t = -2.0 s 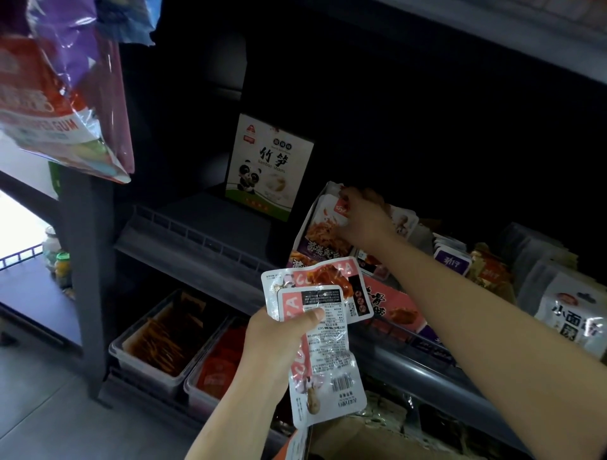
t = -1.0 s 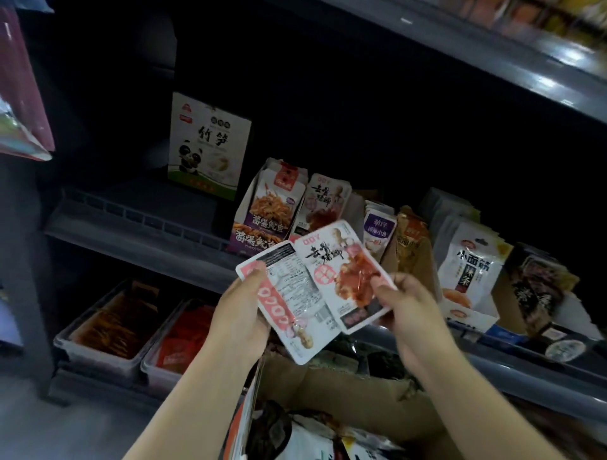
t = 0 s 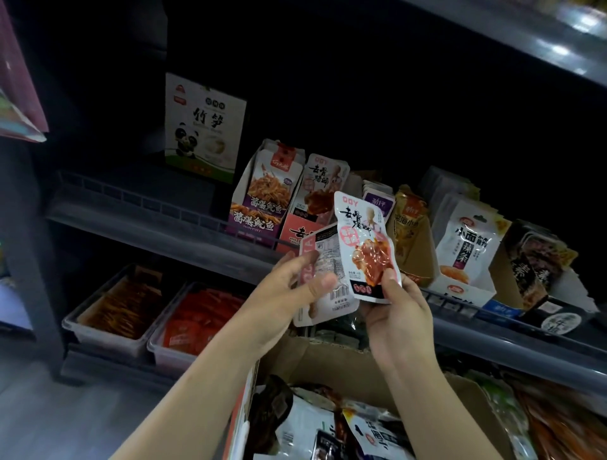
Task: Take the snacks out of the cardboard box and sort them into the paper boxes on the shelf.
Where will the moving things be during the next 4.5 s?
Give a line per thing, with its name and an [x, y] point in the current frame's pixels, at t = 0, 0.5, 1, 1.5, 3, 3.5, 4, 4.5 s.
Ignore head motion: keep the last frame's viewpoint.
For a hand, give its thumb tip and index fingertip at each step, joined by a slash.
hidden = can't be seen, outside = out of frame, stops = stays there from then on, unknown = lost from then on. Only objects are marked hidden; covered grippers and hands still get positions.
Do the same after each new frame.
pink and white pork snack packet: [366, 248] [359, 238] [353, 269] [330, 294] [356, 202] [325, 190] [320, 192] [321, 186]
pink and white pork snack packet: [324, 277] [319, 269] [291, 272] [289, 269] hidden hidden hidden hidden
left hand: [347, 283]/[340, 256] [354, 314]/[324, 242] [268, 233]/[316, 252] [318, 289]/[323, 294] [313, 251]/[308, 208] [304, 266]/[309, 217] stops
right hand: [383, 271]/[377, 264] [378, 260]/[366, 251] [387, 259]/[387, 259] [342, 283]/[349, 259] [359, 192]/[364, 171] [320, 176]/[339, 161] [325, 195]/[337, 163] [319, 192]/[336, 145]

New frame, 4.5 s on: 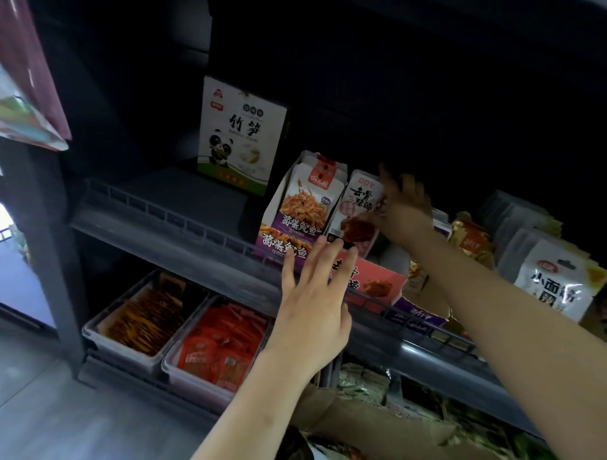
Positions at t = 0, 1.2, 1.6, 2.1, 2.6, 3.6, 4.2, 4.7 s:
left hand: [341, 305]/[351, 251] outside outside outside outside outside outside outside
right hand: [360, 214]/[385, 162] outside outside outside outside outside outside outside

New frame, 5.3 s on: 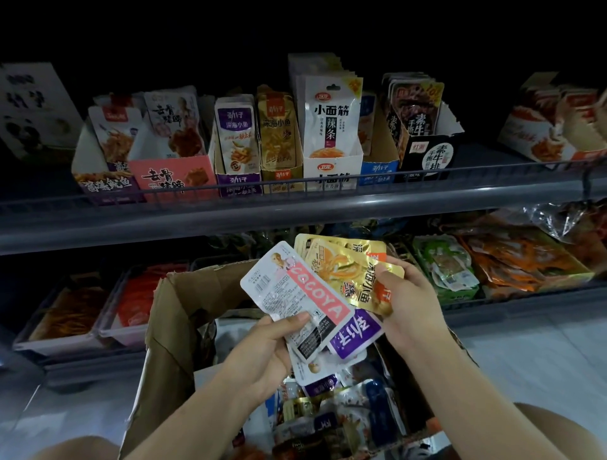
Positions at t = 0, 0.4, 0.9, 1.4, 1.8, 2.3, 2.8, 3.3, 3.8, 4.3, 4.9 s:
pink and white pork snack packet: [296, 299] [257, 288] [258, 281] [279, 296] [271, 296] [275, 302] [266, 294] [226, 283] [216, 280] [242, 280] [236, 279]
pink and white pork snack packet: [321, 365] [282, 346] [278, 348] [302, 366] [299, 364] [281, 360] [287, 337] [269, 331] [264, 332] [282, 345] [287, 338]
gold fish snack packet: [353, 277] [366, 260] [336, 298] [349, 297] [350, 284] [372, 285] [314, 284] [276, 282] [275, 281] [301, 305] [299, 294]
gold fish snack packet: [337, 248] [331, 233] [317, 270] [314, 296] [307, 291] [341, 262] [350, 261] [360, 259] [370, 258] [305, 279] [300, 274]
purple and white fish snack packet: [345, 329] [305, 307] [317, 333] [343, 344] [337, 333] [319, 337] [315, 314] [292, 310] [286, 313] [309, 327] [311, 318]
left hand: [313, 323]/[316, 302] [279, 299]/[275, 287] [283, 302]/[286, 280] [311, 324]/[310, 300] [307, 317]/[303, 293] [292, 316]/[296, 299] [280, 296]/[289, 291] [263, 293]/[264, 287] [258, 289]/[255, 279] [283, 297]/[278, 276] [280, 290]/[275, 273]
right hand: [374, 265]/[374, 260] [388, 257]/[387, 251] [351, 270]/[359, 267] [376, 254]/[377, 258] [385, 249]/[386, 255] [395, 242]/[392, 247] [335, 279]/[322, 271] [324, 300]/[308, 289] [399, 238]/[395, 235] [326, 290]/[335, 264] [301, 279]/[329, 269]

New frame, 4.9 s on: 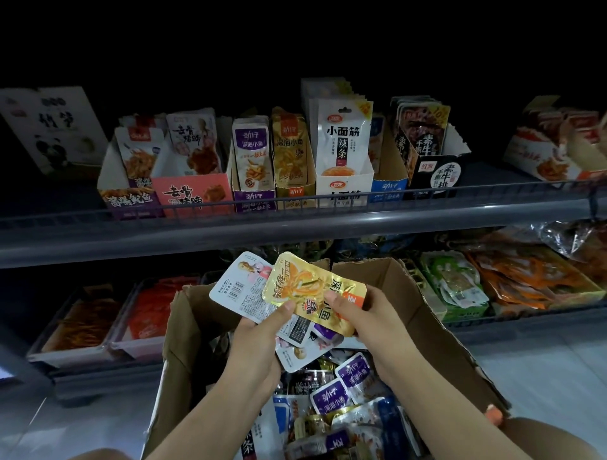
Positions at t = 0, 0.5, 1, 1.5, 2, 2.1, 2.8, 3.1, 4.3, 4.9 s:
pink and white pork snack packet: [252, 292] [269, 293] [270, 268] [242, 230] [210, 207] [211, 202] [193, 195] [196, 196] [268, 182] [218, 185]
pink and white pork snack packet: [302, 352] [309, 349] [311, 328] [281, 281] [251, 250] [253, 247] [233, 236] [236, 238] [249, 258] [228, 248]
gold fish snack packet: [314, 288] [340, 278] [342, 261] [318, 207] [292, 135] [281, 138] [279, 144] [279, 146] [211, 128] [211, 128]
purple and white fish snack packet: [324, 332] [334, 316] [336, 299] [305, 247] [267, 212] [269, 211] [247, 198] [251, 201] [236, 221] [207, 211]
left hand: [295, 304]/[289, 286] [302, 302]/[293, 288] [311, 285]/[308, 277] [277, 237]/[264, 226] [243, 204]/[231, 198] [242, 201]/[233, 196] [223, 193]/[214, 188] [225, 194]/[215, 188] [244, 217]/[242, 206] [214, 203]/[220, 191]
right hand: [317, 294]/[341, 283] [345, 282]/[352, 273] [347, 265]/[349, 257] [333, 212]/[341, 206] [303, 129]/[319, 106] [297, 133]/[303, 107] [291, 137]/[276, 109] [290, 137]/[281, 112] [279, 190]/[288, 187] [227, 225]/[228, 200]

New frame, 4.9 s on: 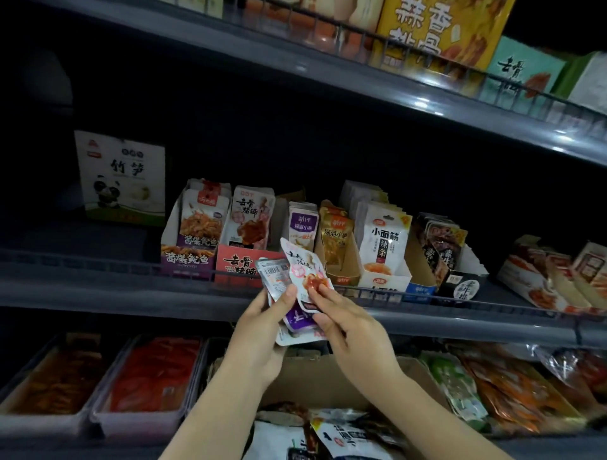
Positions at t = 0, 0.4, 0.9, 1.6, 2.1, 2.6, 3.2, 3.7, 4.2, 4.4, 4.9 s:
pink and white pork snack packet: [307, 274] [335, 288] [389, 290] [380, 300] [347, 314] [346, 313] [331, 304] [318, 313] [300, 296] [284, 288] [272, 192]
pink and white pork snack packet: [300, 334] [316, 357] [340, 297] [311, 292] [317, 335] [307, 298] [299, 290] hidden hidden hidden hidden
purple and white fish snack packet: [285, 293] [301, 307] [277, 299] [266, 297] [291, 303] [284, 304] [286, 306] [276, 309] [259, 287] [241, 280] [212, 271]
left hand: [296, 288]/[298, 276] [320, 311]/[320, 291] [285, 298]/[284, 289] [288, 306]/[277, 286] [301, 313]/[305, 295] [302, 304]/[301, 294] [310, 313]/[313, 302] [300, 325]/[300, 312] [279, 305]/[280, 291] [264, 294]/[264, 279] [222, 268]/[219, 260]
right hand: [317, 316]/[307, 287] [320, 302]/[344, 277] [368, 295]/[363, 285] [376, 298]/[390, 282] [346, 309]/[348, 306] [345, 307]/[343, 293] [332, 293]/[339, 295] [315, 302]/[333, 263] [296, 294]/[286, 265] [283, 285]/[279, 264] [273, 199]/[280, 167]

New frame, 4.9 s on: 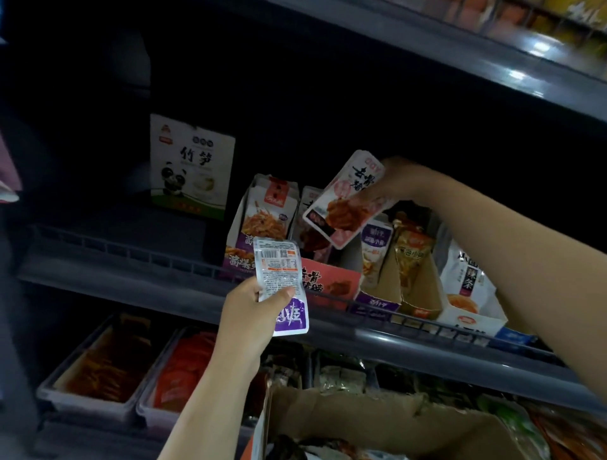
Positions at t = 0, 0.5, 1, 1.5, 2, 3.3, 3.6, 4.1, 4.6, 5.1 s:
pink and white pork snack packet: [349, 199] [315, 225] [315, 226] [327, 232] stops
purple and white fish snack packet: [282, 286] [273, 285] [282, 284] [307, 295] [409, 369] [436, 236] [405, 243] [392, 260] [400, 262] [400, 262]
left hand: [293, 284]/[291, 276] [286, 283]/[283, 272] [294, 281]/[288, 271] [319, 299]/[315, 285] [407, 369]/[378, 331] [405, 209]/[405, 207] [386, 214]/[382, 205] [380, 237]/[377, 225] [388, 247]/[387, 213] [448, 386]/[445, 343]
right hand: [351, 207]/[360, 171] [311, 232]/[317, 205] [314, 224]/[315, 187] [332, 226]/[341, 197] [422, 389]/[428, 343] [413, 344]/[407, 308] [400, 336]/[398, 305] [399, 337]/[398, 303] [393, 342]/[398, 305] outside/[471, 420]

